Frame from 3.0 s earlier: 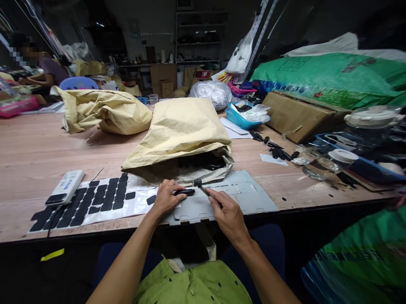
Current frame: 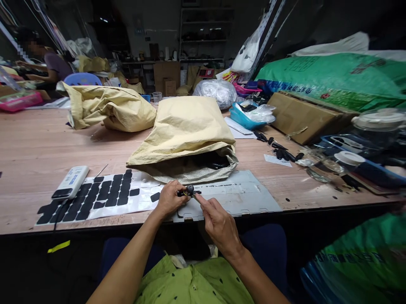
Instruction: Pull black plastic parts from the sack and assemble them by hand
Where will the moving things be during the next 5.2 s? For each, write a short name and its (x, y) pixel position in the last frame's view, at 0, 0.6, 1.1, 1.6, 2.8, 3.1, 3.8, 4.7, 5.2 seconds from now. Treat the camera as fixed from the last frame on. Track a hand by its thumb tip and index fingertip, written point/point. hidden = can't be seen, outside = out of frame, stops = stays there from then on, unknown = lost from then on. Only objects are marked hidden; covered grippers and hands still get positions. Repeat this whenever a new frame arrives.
small hammer with black handle: (204, 206) (221, 194) (225, 189) (226, 188) (225, 185) (224, 186) (224, 185) (204, 202) (203, 199)
left hand: (189, 195)/(189, 194) (188, 196)/(189, 192) (190, 199)/(189, 194) (184, 239)/(188, 233) (186, 226)/(187, 229) (189, 226)/(187, 231) (188, 164)/(185, 165) (186, 192)/(187, 188) (185, 191)/(188, 188)
right hand: (208, 207)/(197, 193) (217, 190)/(211, 178) (215, 182)/(211, 175) (216, 182)/(211, 175) (215, 180)/(210, 174) (215, 180)/(210, 174) (214, 179)/(210, 174) (203, 202)/(195, 188) (203, 200)/(195, 187)

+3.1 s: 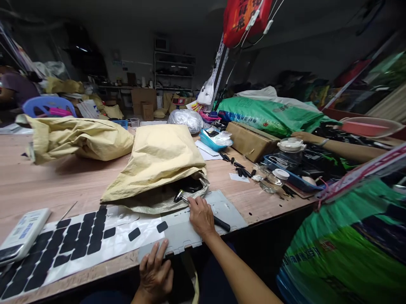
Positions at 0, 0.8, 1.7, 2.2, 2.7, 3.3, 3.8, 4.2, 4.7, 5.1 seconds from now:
small hammer with black handle: (200, 210) (200, 209) (183, 233) (181, 229) (186, 229) (203, 208) stops
black plastic part: hidden hidden hidden hidden hidden hidden hidden hidden (166, 199) (167, 222)
left hand: (171, 262)/(169, 269) (167, 192)/(164, 193) (165, 223)/(167, 217) (165, 222)/(167, 218) (164, 222)/(168, 217) (167, 225)/(168, 222) (171, 269)/(174, 261) (179, 183)/(176, 186) (167, 204)/(166, 201) (168, 225)/(167, 219)
right hand: (192, 205)/(188, 199) (191, 205)/(188, 199) (182, 232)/(174, 219) (182, 231)/(173, 218) (187, 228)/(178, 217) (193, 203)/(189, 197) stops

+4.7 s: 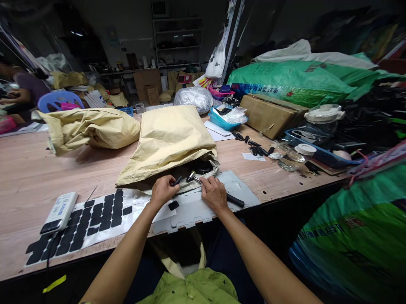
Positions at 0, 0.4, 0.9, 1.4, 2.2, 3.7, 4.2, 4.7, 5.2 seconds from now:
small hammer with black handle: (214, 188) (213, 189) (195, 210) (196, 205) (214, 189) (214, 190) (207, 197) (199, 212) (211, 192)
black plastic part: (176, 182) (178, 201) (178, 202) (179, 200) (179, 205) hidden hidden hidden hidden
left hand: (177, 186)/(176, 183) (179, 204)/(178, 199) (180, 204)/(177, 200) (180, 204)/(176, 201) (181, 208)/(178, 205) (180, 199)/(179, 196) (180, 204)/(179, 199) stops
right hand: (203, 185)/(200, 179) (203, 184)/(200, 178) (193, 206)/(186, 196) (195, 206)/(187, 195) (204, 184)/(201, 178) (204, 184)/(201, 177) (200, 193)/(194, 183) (197, 209)/(190, 199) (204, 186)/(200, 180)

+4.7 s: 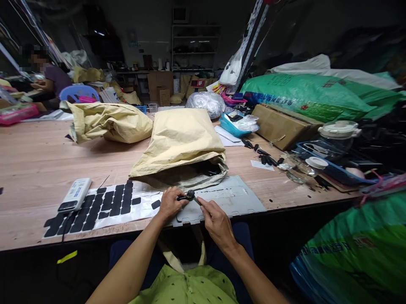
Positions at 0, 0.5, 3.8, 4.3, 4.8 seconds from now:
small hammer with black handle: (205, 209) (217, 193) (221, 188) stops
black plastic part: hidden hidden hidden (179, 185) (186, 200)
right hand: (204, 206)/(197, 196) (212, 186)/(207, 180) stops

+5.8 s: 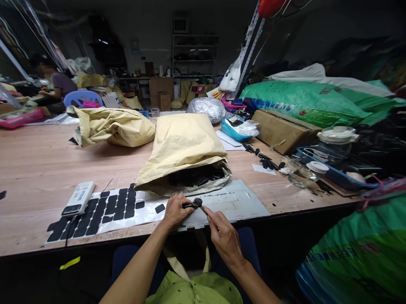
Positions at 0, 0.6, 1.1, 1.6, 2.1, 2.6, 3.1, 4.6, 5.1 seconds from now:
small hammer with black handle: (211, 217) (231, 199) (231, 200) (231, 199) (230, 198) (229, 200) (208, 219) (231, 198) (230, 197)
black plastic part: hidden hidden hidden (178, 182) (191, 202) (191, 205) (191, 206) hidden hidden
left hand: (192, 208)/(194, 205) (193, 209)/(193, 205) (192, 259)/(195, 252) (182, 185)/(180, 180) (191, 204)/(192, 200) (190, 209)/(192, 204) (191, 208)/(193, 207) (192, 250)/(195, 248) (178, 183)/(179, 184)
right hand: (211, 219)/(203, 207) (220, 192)/(218, 186) (220, 192)/(218, 187) (219, 192)/(218, 186) (219, 192)/(218, 186) (221, 193)/(218, 187) (207, 217)/(199, 207) (219, 190)/(217, 184) (219, 190)/(218, 184)

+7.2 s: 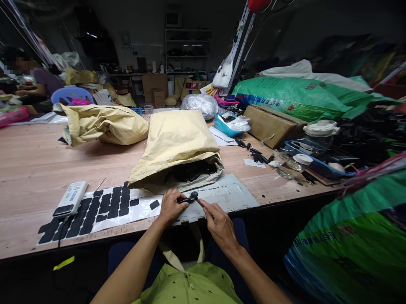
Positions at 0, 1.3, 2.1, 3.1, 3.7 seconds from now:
small hammer with black handle: (208, 210) (222, 194) (222, 192) (205, 213) (220, 194)
left hand: (186, 202)/(187, 200) (188, 235)/(188, 229) (186, 200)/(184, 197) (187, 202)/(189, 199) (186, 203)/(188, 198)
right hand: (208, 208)/(200, 198) (213, 186)/(211, 180) (212, 186)/(211, 180) (204, 210)/(196, 200) (212, 187)/(208, 179)

